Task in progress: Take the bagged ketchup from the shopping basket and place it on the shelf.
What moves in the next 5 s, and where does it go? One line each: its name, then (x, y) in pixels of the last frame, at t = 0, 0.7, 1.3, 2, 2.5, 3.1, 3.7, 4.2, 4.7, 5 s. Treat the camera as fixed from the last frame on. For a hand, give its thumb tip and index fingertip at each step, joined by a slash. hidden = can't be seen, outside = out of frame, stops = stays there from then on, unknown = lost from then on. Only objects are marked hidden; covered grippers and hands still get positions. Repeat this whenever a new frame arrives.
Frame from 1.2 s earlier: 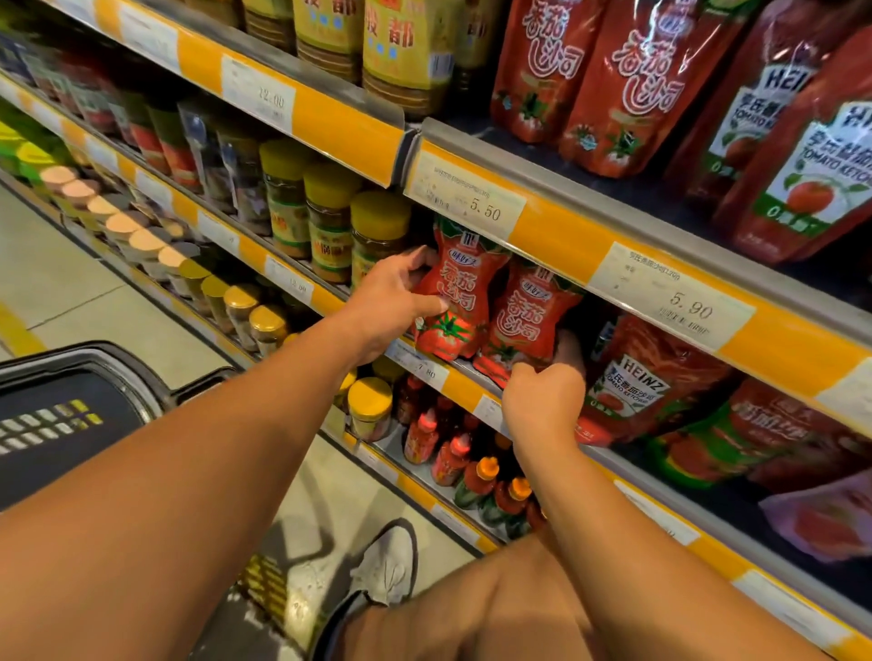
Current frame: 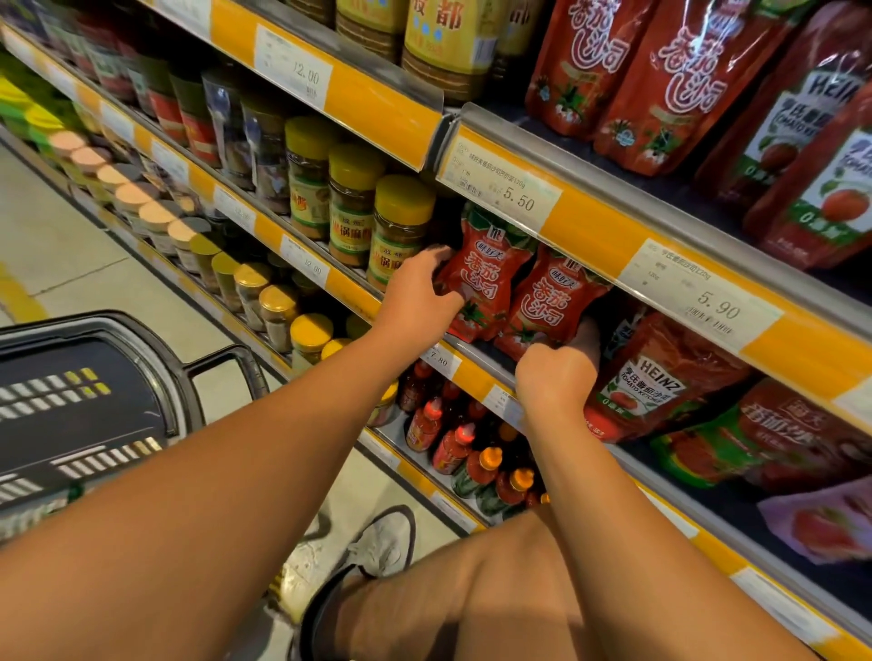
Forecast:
red ketchup pouch with green spout: hidden hidden (51, 573) (51, 573) (65, 563) (9, 512) (237, 369) (493, 348) (530, 311) (523, 308)
left hand: (466, 287)/(448, 249) (409, 311)/(399, 275) outside outside outside outside (26, 481)/(31, 431) (388, 363)/(380, 321) (425, 371)/(432, 311) (419, 376)/(433, 310)
right hand: (538, 347)/(563, 319) (503, 366)/(520, 337) (14, 482)/(54, 405) (48, 568)/(69, 559) (32, 594)/(96, 568) (12, 526)/(27, 514) (241, 402)/(266, 380) (489, 379)/(504, 356) (527, 326)/(550, 306) (520, 325)/(540, 308)

